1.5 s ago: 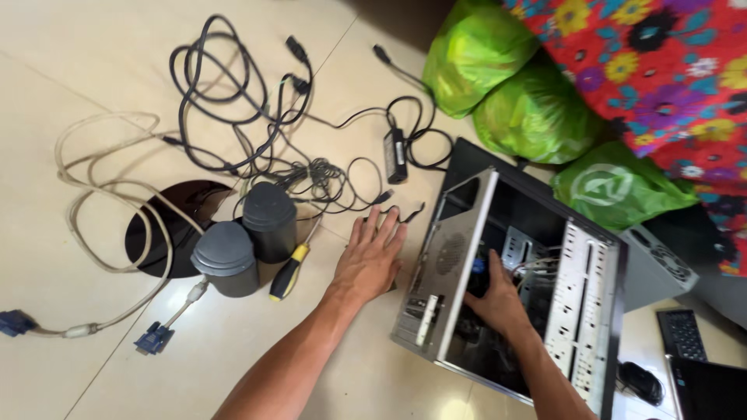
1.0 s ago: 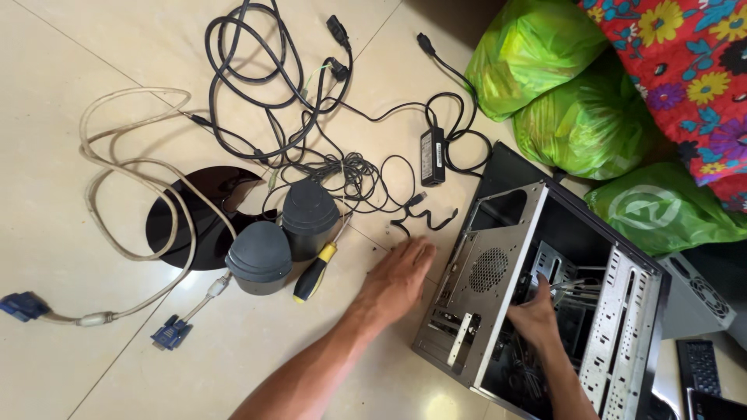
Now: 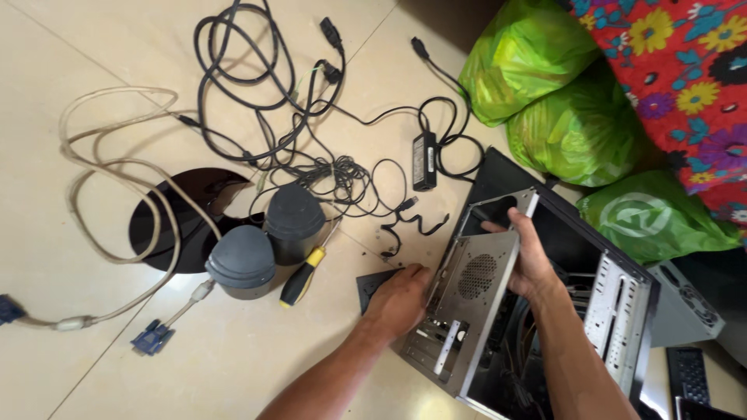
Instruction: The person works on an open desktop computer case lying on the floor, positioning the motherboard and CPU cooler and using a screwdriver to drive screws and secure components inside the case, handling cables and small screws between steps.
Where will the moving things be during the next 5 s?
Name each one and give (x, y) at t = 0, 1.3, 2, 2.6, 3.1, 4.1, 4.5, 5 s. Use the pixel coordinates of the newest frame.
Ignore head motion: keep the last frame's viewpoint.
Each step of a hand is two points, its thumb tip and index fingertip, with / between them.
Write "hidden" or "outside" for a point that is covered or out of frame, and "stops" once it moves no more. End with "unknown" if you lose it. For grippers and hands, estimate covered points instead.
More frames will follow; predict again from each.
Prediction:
motherboard with CPU cooler: (514, 333) (504, 311) (493, 306) (487, 288) (480, 282) (531, 267) (485, 266) (482, 270)
left hand: (418, 298)/(427, 275) (430, 284)/(426, 246) (440, 243)/(435, 230) (485, 250)/(489, 200) (483, 244)/(494, 199) (525, 229)/(541, 190) (493, 262)/(518, 239) (487, 264)/(510, 241)
right hand: (515, 210)/(480, 227) (542, 192)/(465, 217) (528, 225)/(513, 224) (480, 296)/(495, 229) (472, 285)/(487, 224) (581, 278)/(616, 239) (566, 280)/(601, 248) (569, 280)/(604, 248)

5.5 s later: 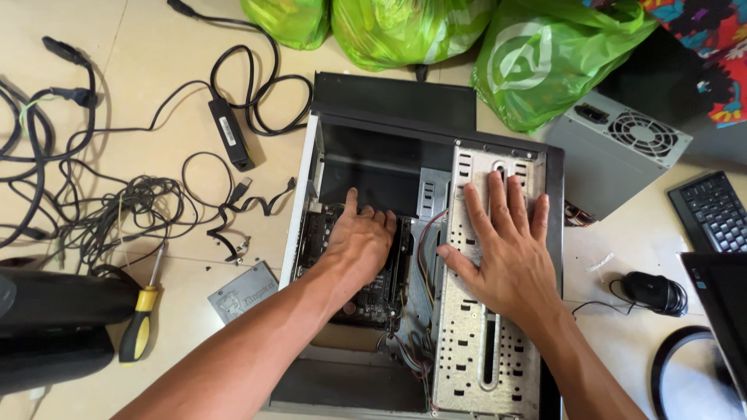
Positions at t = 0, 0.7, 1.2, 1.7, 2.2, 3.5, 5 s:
motherboard with CPU cooler: (354, 271) (362, 264) (375, 263) (364, 266) stops
left hand: (367, 253)/(388, 211) (359, 278)/(396, 208) (378, 246)/(414, 194) (310, 214)/(269, 144) (232, 271)/(201, 223) (229, 261)/(225, 246) (320, 308)/(326, 297)
right hand: (440, 251)/(471, 183) (451, 245)/(483, 178) (462, 238)/(492, 176) (467, 237)/(492, 177) (422, 248)/(453, 182) (330, 309)/(362, 256) (379, 237)/(335, 239)

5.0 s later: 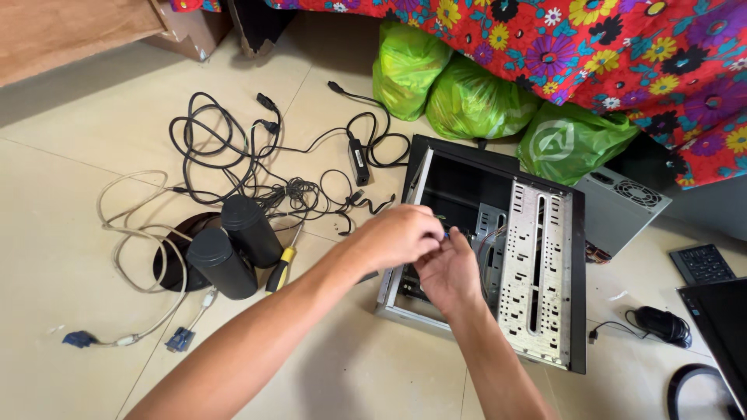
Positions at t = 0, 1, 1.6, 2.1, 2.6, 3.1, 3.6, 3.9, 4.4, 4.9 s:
left hand: (436, 244)/(438, 240) (310, 263)/(306, 254) (321, 269)/(319, 259) (329, 257)/(330, 254) (336, 228)/(341, 221) (336, 229)/(344, 224) (336, 228)/(342, 222) (339, 237)/(342, 234) (356, 235)/(366, 228) (369, 244)/(379, 235)
right hand: (457, 230)/(429, 227) (466, 265)/(451, 254) (456, 270)/(448, 264) (426, 272)/(423, 268) (340, 314)/(340, 302) (338, 302)/(333, 299) (340, 297)/(336, 291) (346, 268)/(337, 269) (412, 214)/(349, 201) (431, 213)/(367, 198)

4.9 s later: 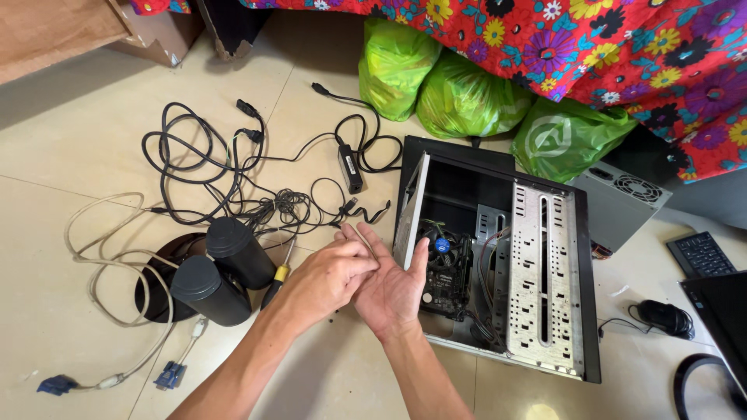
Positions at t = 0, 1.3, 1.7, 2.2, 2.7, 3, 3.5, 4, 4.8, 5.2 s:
small silver screw: hidden (451, 268) (454, 265) (453, 256) (440, 254) (418, 241) hidden hidden (369, 215) (377, 210)
left hand: (363, 277)/(374, 266) (378, 238)/(377, 237) (375, 238)/(379, 234) (342, 235)/(348, 228) (346, 260)/(355, 252) (352, 262)/(361, 250) (345, 231)/(349, 226) (351, 238)/(354, 236) (365, 220)/(369, 222) (372, 213)/(378, 217)
right hand: (429, 239)/(357, 224) (506, 247)/(442, 226) (508, 245)/(446, 226) (507, 234)/(446, 217) (491, 228)/(430, 214) (434, 214)/(410, 216) (386, 226)/(376, 225) (375, 232)/(371, 234) (376, 218)/(371, 210) (385, 215)/(382, 208)

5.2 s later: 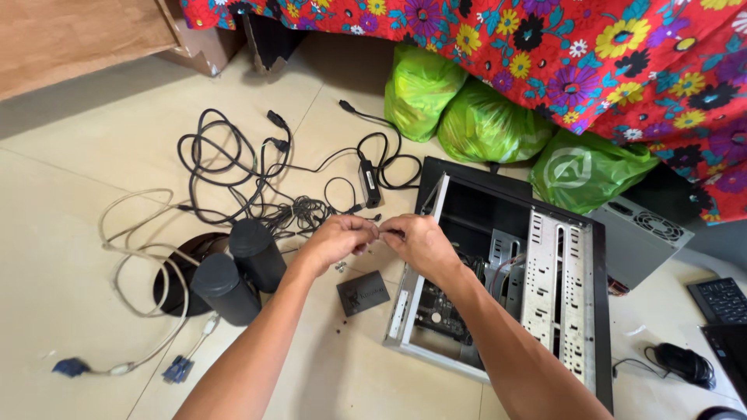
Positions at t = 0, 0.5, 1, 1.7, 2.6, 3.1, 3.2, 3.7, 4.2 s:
yellow and black screwdriver: (288, 284) (293, 279) (302, 277) (393, 247) (457, 259) (459, 266) (468, 270) (464, 266) (477, 261)
small silver screw: (378, 232) (434, 233) (462, 244) hidden (462, 272) (459, 279) (463, 279) (468, 282) (474, 282)
left hand: (373, 234)/(379, 238) (294, 305)/(295, 280) (306, 299)/(300, 278) (385, 244)/(371, 225) (443, 242)/(420, 223) (438, 252)/(428, 234) (439, 265)/(435, 242) (449, 249)/(423, 241) (468, 237)/(431, 233)
right hand: (384, 238)/(383, 230) (433, 237)/(435, 227) (470, 247)/(465, 239) (465, 269)/(461, 263) (469, 278)/(462, 272) (468, 283)/(462, 280) (469, 285)/(463, 280) (476, 285)/(468, 286) (484, 286)/(474, 283)

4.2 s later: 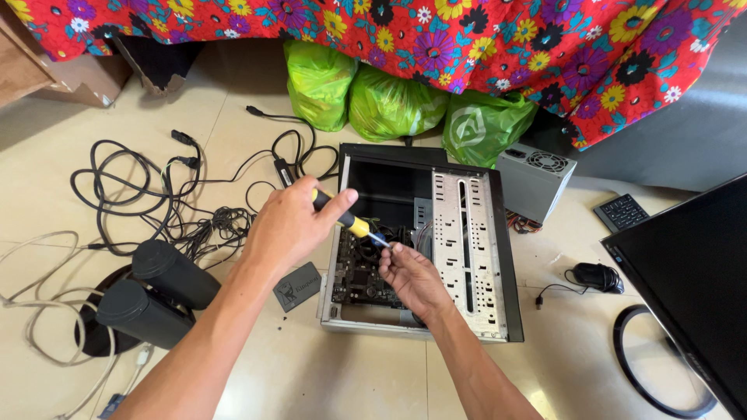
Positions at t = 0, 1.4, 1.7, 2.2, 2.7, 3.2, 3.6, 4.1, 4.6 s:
yellow and black screwdriver: (345, 218) (336, 195) (333, 184) (337, 173) (351, 170) (366, 183) (368, 190) stops
motherboard with CPU cooler: (363, 271) (363, 271) (363, 271) (369, 263) (367, 258) (368, 257) stops
small silver screw: (389, 246) (393, 231) (376, 211) (368, 187) (370, 182) hidden hidden hidden hidden
left hand: (350, 202)/(320, 206) (329, 202)/(327, 173) (330, 190)/(324, 165) (338, 181)/(335, 159) (354, 179)/(353, 160) (366, 195)/(372, 177) (367, 200)/(373, 185) stops
right hand: (398, 247)/(390, 247) (433, 210)/(400, 219) (416, 248)/(419, 233) (369, 242)/(372, 211) (375, 259)/(372, 229) (377, 258)/(375, 233) (379, 251)/(375, 230) (381, 247)/(377, 234) (378, 261)/(371, 219)

